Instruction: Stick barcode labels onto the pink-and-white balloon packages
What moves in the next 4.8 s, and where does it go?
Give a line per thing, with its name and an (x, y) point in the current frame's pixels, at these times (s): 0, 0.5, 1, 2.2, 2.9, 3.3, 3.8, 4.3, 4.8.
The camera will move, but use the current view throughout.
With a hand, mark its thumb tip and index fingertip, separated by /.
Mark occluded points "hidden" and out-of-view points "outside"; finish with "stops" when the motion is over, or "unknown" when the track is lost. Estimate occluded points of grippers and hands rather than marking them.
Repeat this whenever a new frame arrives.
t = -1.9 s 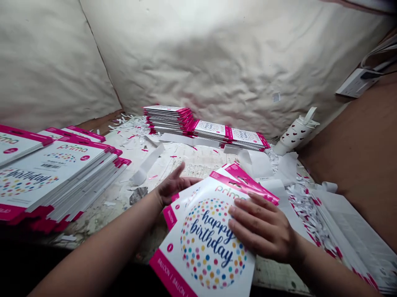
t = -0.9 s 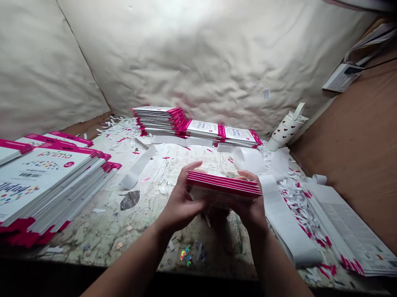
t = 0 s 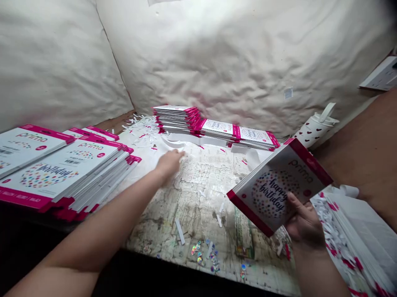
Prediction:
bundle of pink-and-white balloon packages: (279, 188) (251, 253) (252, 195) (233, 194) (231, 196) (227, 196) stops
white paper band: (172, 147) (204, 221) (212, 179) (200, 181) (204, 192) (260, 205) stops
long strip of barcode labels: (253, 161) (253, 161) (253, 161) (253, 161) (253, 161) (278, 173) (290, 171) (291, 169) (359, 126)
left hand: (183, 162)/(186, 157) (223, 211)/(222, 205) (220, 197)/(232, 192) (216, 196)/(209, 186) (188, 197)/(202, 192) (187, 194)/(199, 187) (273, 172)/(267, 166) (287, 160)/(283, 159) (352, 95)/(361, 94)
right hand: (290, 192)/(294, 178) (262, 236)/(244, 221) (262, 197)/(254, 191) (241, 188)/(233, 185) (238, 191)/(234, 186) (260, 179)/(264, 180) (286, 159)/(290, 161) (296, 172)/(297, 177) (351, 231)/(343, 217)

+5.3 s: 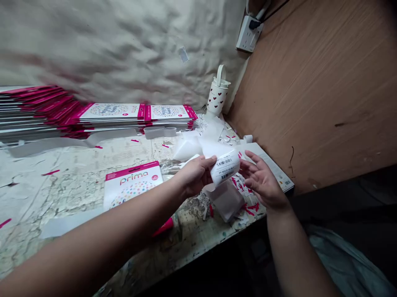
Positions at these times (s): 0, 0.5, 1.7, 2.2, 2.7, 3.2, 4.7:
white paper band: (78, 221) (78, 221) (126, 211) (119, 205) (112, 205) (121, 205) (135, 202)
long strip of barcode labels: (223, 167) (202, 169) (185, 170) stops
barcode label: hidden (202, 166) (152, 156) (148, 159) (117, 166) (120, 187) (137, 199)
left hand: (217, 160)/(219, 159) (201, 154)/(205, 153) (84, 231)/(92, 211) (62, 230)/(52, 237) (127, 204)/(124, 206) (134, 203)/(131, 207) (146, 228)/(147, 206)
right hand: (246, 178)/(249, 152) (216, 167)/(213, 158) (183, 198)/(173, 163) (186, 183)/(183, 156) (142, 205)/(131, 174) (150, 215)/(133, 187) (146, 191)/(152, 188)

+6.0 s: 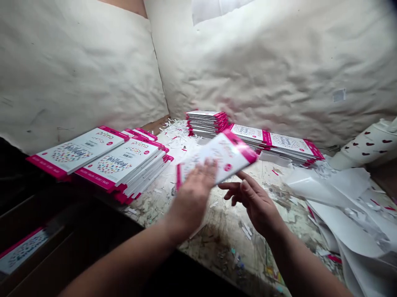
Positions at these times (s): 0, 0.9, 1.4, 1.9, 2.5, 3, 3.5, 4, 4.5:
bundle of pink-and-white balloon packages: (216, 161) (127, 154) stops
bundle of pink-and-white balloon packages: (205, 114) (205, 114) (205, 114) (205, 114) (205, 114) (201, 111) (220, 213) (273, 223) (267, 219)
white paper band: (217, 159) (131, 149) stops
white paper band: hidden (220, 160) (221, 183) (231, 194) (237, 199) (238, 200) (236, 197) (235, 193) (235, 193)
left hand: (200, 192)/(214, 167) (201, 181)/(205, 178) (209, 175)/(208, 175) (232, 222)/(234, 201) (230, 207)/(232, 204) (234, 216)/(232, 205) (215, 179)/(229, 189) (251, 231)/(240, 186) (260, 229)/(260, 221)
right hand: (239, 185)/(229, 180) (220, 165)/(217, 166) (249, 197)/(245, 200) (266, 218)/(256, 208) (205, 122)/(204, 112) (212, 115)/(209, 112) (265, 212)/(248, 200) (292, 243)/(300, 206) (271, 240)/(267, 215)

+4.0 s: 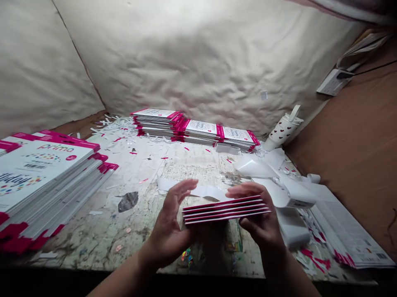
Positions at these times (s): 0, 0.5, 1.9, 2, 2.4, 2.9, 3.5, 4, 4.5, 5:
bundle of pink-and-white balloon packages: (225, 210) (222, 207) (205, 193) stops
long strip of barcode labels: (282, 190) (282, 190) (282, 190) (287, 190) (285, 185) (285, 182) (284, 175) (275, 190) stops
white paper band: (195, 190) (195, 190) (195, 190) (195, 190) (195, 190) (195, 190) (195, 190) (200, 196) (199, 197) (205, 187)
barcode label: hidden hidden hidden hidden (284, 189) (286, 185) (335, 210) (224, 169) (226, 165) (239, 155)
left hand: (207, 225)/(194, 185) (215, 219)/(216, 211) unknown
right hand: (238, 223)/(242, 189) (226, 224)/(222, 204) (321, 182)/(315, 187) (311, 200)/(306, 196) (290, 190)/(297, 176) (298, 193)/(300, 183) (317, 208)/(328, 195) (232, 201)/(229, 171) (235, 196)/(232, 171) (238, 182)/(245, 161)

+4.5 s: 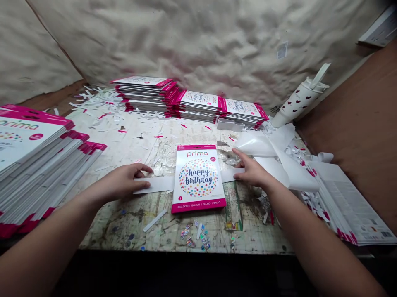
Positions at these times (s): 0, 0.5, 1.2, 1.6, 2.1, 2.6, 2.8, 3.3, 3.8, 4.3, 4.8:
bundle of pink-and-white balloon packages: (198, 177) (198, 177) (198, 177) (198, 177) (198, 177) (198, 177) (198, 177) (198, 177) (202, 178) (206, 167) (197, 185)
white paper band: (195, 179) (202, 169) (198, 166) (201, 170) (202, 173) (198, 174) (197, 174) (197, 174) (200, 172) (208, 154) (169, 144)
barcode label: (227, 144) (243, 132) (201, 156) (204, 159) (208, 158) (215, 157) (205, 169) (207, 170) (208, 171) (212, 154) hidden
left hand: (150, 183)/(149, 177) (163, 167)/(156, 168) (204, 171)/(199, 170) (207, 169)/(200, 167) (201, 172)/(205, 172) (212, 198)/(206, 177) (212, 198)/(206, 177) (213, 203)/(210, 182) (192, 179)/(183, 165) (174, 169)/(185, 166) (180, 187)/(164, 154)
right hand: (236, 177)/(233, 150) (240, 163)/(249, 139) (208, 190)/(205, 160) (211, 190)/(205, 163) (210, 192)/(208, 165) (216, 164)/(221, 158) (207, 167)/(215, 164) (206, 173)/(205, 162) (217, 182)/(221, 170) (230, 161)/(228, 156) (218, 181)/(210, 174)

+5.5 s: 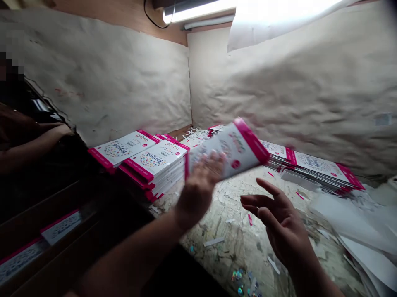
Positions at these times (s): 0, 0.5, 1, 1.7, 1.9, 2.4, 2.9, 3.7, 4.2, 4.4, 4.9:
bundle of pink-and-white balloon packages: (226, 153) (216, 151) (208, 149) stops
long strip of barcode labels: (354, 227) (354, 227) (354, 227) (354, 227) (354, 227) (354, 227) (374, 217) outside stops
white paper band: (225, 151) hidden hidden hidden hidden hidden hidden hidden hidden hidden (174, 150)
white paper band: hidden hidden (296, 176) (276, 177) (269, 176) (266, 183) (242, 178) (250, 183) (253, 183) (273, 189) (246, 216)
white paper band: hidden hidden (296, 177) (270, 180) (263, 179) (263, 187) (239, 180) (247, 185) (250, 187) (262, 194) (262, 194)
right hand: (258, 209)/(258, 184) (255, 197)/(252, 195) (306, 185)/(304, 181) (307, 179)/(309, 179) (327, 179)/(323, 185) (303, 193)/(311, 186) (301, 210)/(311, 191) (296, 212)/(292, 209) (287, 195)/(282, 194) (297, 203)/(284, 194) (271, 160)/(267, 149)

